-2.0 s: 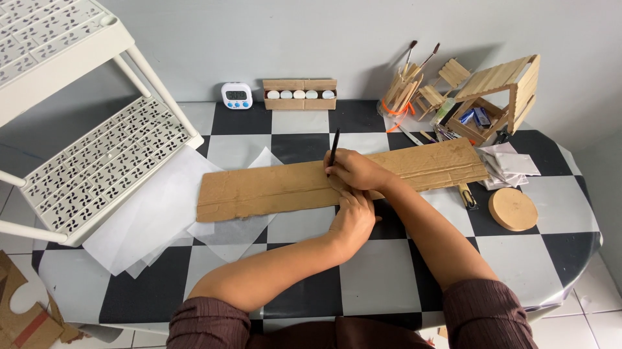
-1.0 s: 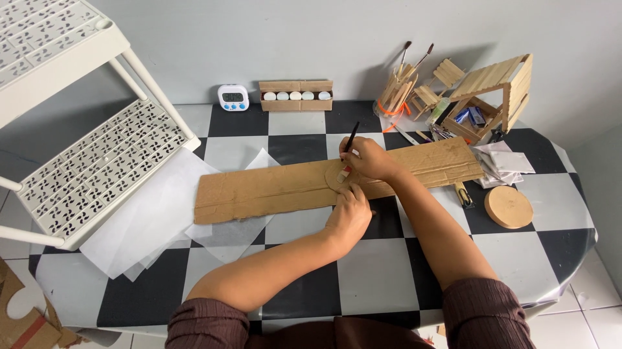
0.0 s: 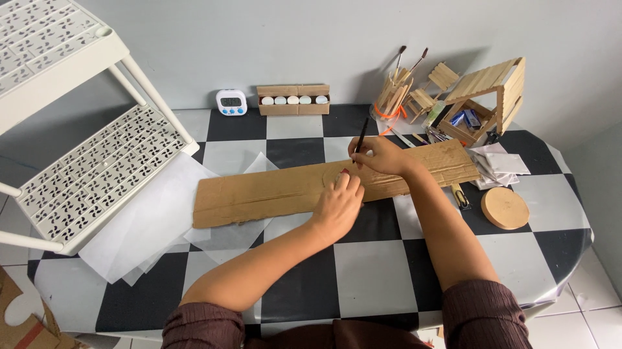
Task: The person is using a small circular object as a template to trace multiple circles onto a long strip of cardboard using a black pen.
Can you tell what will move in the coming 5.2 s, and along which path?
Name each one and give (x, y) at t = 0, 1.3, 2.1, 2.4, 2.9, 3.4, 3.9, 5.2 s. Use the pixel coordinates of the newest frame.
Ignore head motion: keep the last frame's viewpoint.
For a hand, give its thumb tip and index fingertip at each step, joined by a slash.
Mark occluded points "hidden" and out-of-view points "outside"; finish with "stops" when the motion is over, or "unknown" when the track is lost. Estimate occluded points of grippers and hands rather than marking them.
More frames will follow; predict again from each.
long cardboard strip: (337, 184) (370, 173) (390, 178) (384, 173) stops
black pen: (361, 141) (414, 158) (418, 157) (399, 142) (388, 126) (375, 132) (379, 130) (363, 141)
small cardboard disc with red mark: (338, 177) (317, 153) (333, 176) (339, 179) (342, 176) (334, 172) stops
left hand: (359, 206)/(356, 192) (318, 171)/(319, 132) (337, 193)/(340, 161) (343, 195)/(346, 163) (345, 191)/(345, 162) (339, 189)/(336, 161) (338, 186)/(335, 163) (339, 183)/(336, 164)
right hand: (352, 158)/(350, 159) (416, 149)/(406, 142) (428, 153)/(416, 141) (397, 137)/(390, 134) (371, 127)/(361, 132) (355, 144)/(350, 143) (359, 142)/(354, 142) (351, 153)/(348, 153)

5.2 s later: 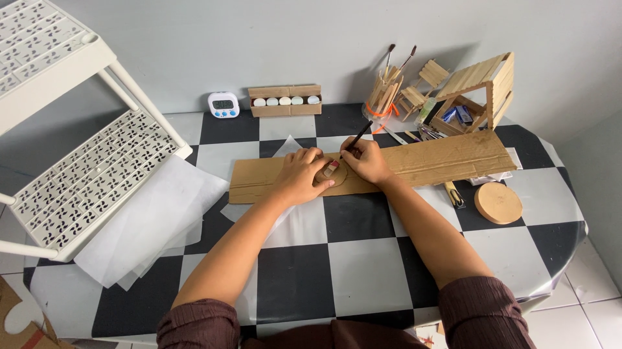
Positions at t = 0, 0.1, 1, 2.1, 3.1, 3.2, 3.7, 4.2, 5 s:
black pen: (356, 140) (356, 140) (354, 171) (338, 167) (356, 148) (373, 134) (343, 138) (321, 155) (319, 153)
left hand: (333, 183)/(329, 163) (332, 182)/(329, 163) (333, 183)/(330, 163) (325, 179)/(331, 163) (327, 181)/(329, 160) (327, 180)/(328, 158) (344, 194)/(339, 200) (366, 213)/(345, 196) (368, 213)/(344, 193)
right hand: (344, 153)/(341, 152) (344, 154)/(341, 153) (350, 176)/(348, 174) (333, 186)/(327, 185) (339, 169)/(335, 165) (347, 149)/(343, 143) (329, 156)/(323, 152) (318, 175)/(323, 177) (314, 169)/(315, 171)

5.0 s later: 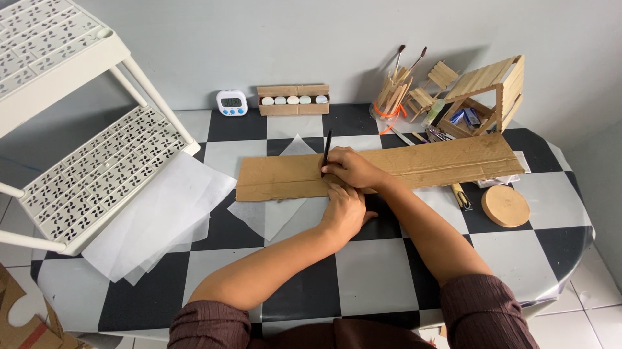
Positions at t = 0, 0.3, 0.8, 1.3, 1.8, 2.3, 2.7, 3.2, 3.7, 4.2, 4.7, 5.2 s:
long cardboard strip: (380, 171) (380, 171) (380, 171) (380, 171) (380, 171) (380, 171) (380, 172) (379, 169) (415, 173) stops
black pen: (327, 153) (323, 148) (327, 141) (345, 132) (354, 134) (375, 148) (378, 155) (386, 160) (419, 161) (397, 149) (366, 135) (366, 139)
small cardboard disc with red mark: (336, 174) (336, 174) (335, 173) (336, 172) (336, 171) (339, 172) (314, 154) (297, 144) (321, 166) (329, 174) stops
left hand: (373, 214)/(350, 193) (372, 215)/(349, 196) (371, 213)/(348, 195) (374, 214)/(354, 186) (375, 215)/(355, 183) (345, 186)/(345, 157) (321, 167)/(315, 137) (304, 156)/(297, 128) (321, 185)/(329, 146) (328, 192)/(335, 160) (335, 191)/(333, 164) (334, 186)/(331, 166)
right hand: (321, 170)/(322, 171) (322, 166)/(324, 166) (320, 156)/(322, 157) (335, 146)/(339, 149) (348, 153)/(354, 154) (363, 145)/(364, 142) (370, 162)/(374, 148) (380, 150)/(379, 142) (419, 152)/(405, 141) (401, 146)/(393, 143) (351, 146)/(343, 148) (350, 148)/(346, 149)

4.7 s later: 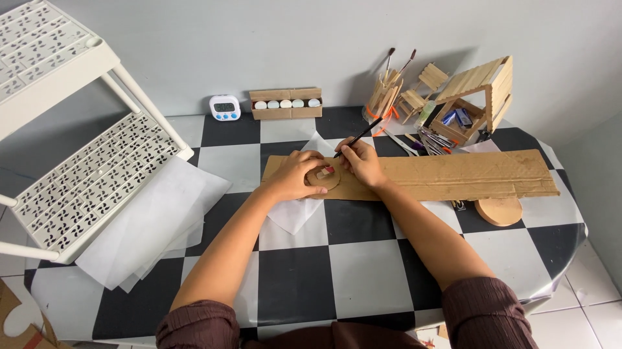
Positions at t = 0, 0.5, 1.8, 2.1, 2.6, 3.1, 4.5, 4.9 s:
black pen: (359, 137) (358, 140) (354, 160) (354, 165) (355, 171) (343, 177) (335, 178) (341, 162)
left hand: (328, 192)/(326, 166) (328, 188)/(324, 168) (329, 189)/(322, 168) (329, 189)/(322, 168) (332, 189)/(322, 169) (331, 189)/(323, 169) (311, 176)/(323, 172) (307, 175)/(323, 169)
right hand: (344, 148)/(336, 150) (343, 149)/(340, 151) (341, 164)/(339, 163) (340, 166)/(337, 164) (346, 178)/(346, 179) (343, 185)/(343, 184) (321, 190)/(315, 188) (330, 180)/(327, 181)

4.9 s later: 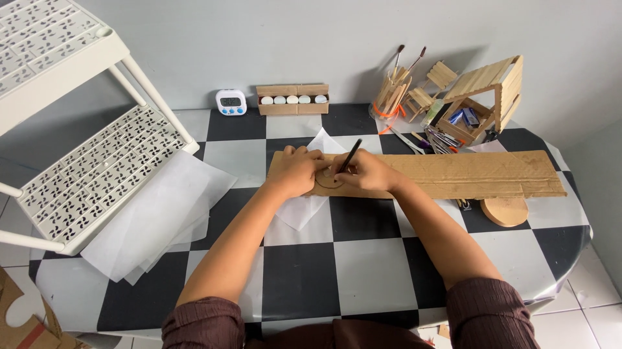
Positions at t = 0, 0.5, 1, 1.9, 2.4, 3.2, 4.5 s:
black pen: (348, 159) (360, 135) (338, 142) (318, 159) (321, 151) (320, 159) (330, 146)
left hand: (312, 171)/(329, 166) (321, 184)/(345, 172) (335, 197)/(339, 187) (334, 206)/(337, 214) (333, 201)/(335, 202) (332, 198)/(334, 194) (337, 197)/(334, 185)
right hand: (336, 177)/(333, 178) (342, 142)/(334, 140) (322, 154)/(314, 153) (316, 176)/(316, 177) (313, 169)/(316, 171) (314, 175)/(317, 177) (325, 155)/(319, 153)

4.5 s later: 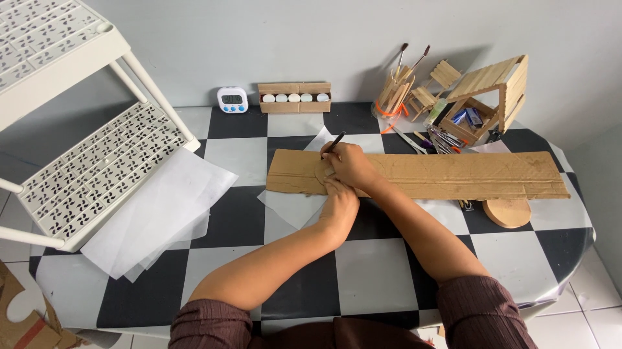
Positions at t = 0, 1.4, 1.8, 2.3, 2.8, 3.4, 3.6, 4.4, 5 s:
long cardboard strip: (416, 176) (416, 176) (416, 176) (416, 176) (416, 176) (421, 182) (427, 181) (433, 181) (433, 180)
black pen: (332, 145) (345, 138) (331, 144) (324, 151) (355, 141) (359, 154) (365, 147) (375, 145) (351, 148)
small cardboard disc with red mark: (328, 173) (330, 172) (329, 172) (328, 173) (329, 171) (313, 164) (303, 166) (310, 175) (308, 176)
left hand: (340, 197)/(337, 185) (338, 193)/(335, 184) (338, 199)/(336, 185) (339, 200)/(336, 186) (339, 185)/(338, 181) (316, 174)/(324, 145) (305, 184)/(315, 152) (305, 193)/(316, 154) (303, 189)/(310, 163)
right hand: (327, 155)/(321, 153) (340, 151)/(340, 153) (325, 154)/(322, 154) (314, 163)/(309, 162) (349, 137)/(342, 137) (367, 143)/(367, 141) (374, 145)/(371, 145) (384, 136)/(379, 133) (332, 155)/(326, 149)

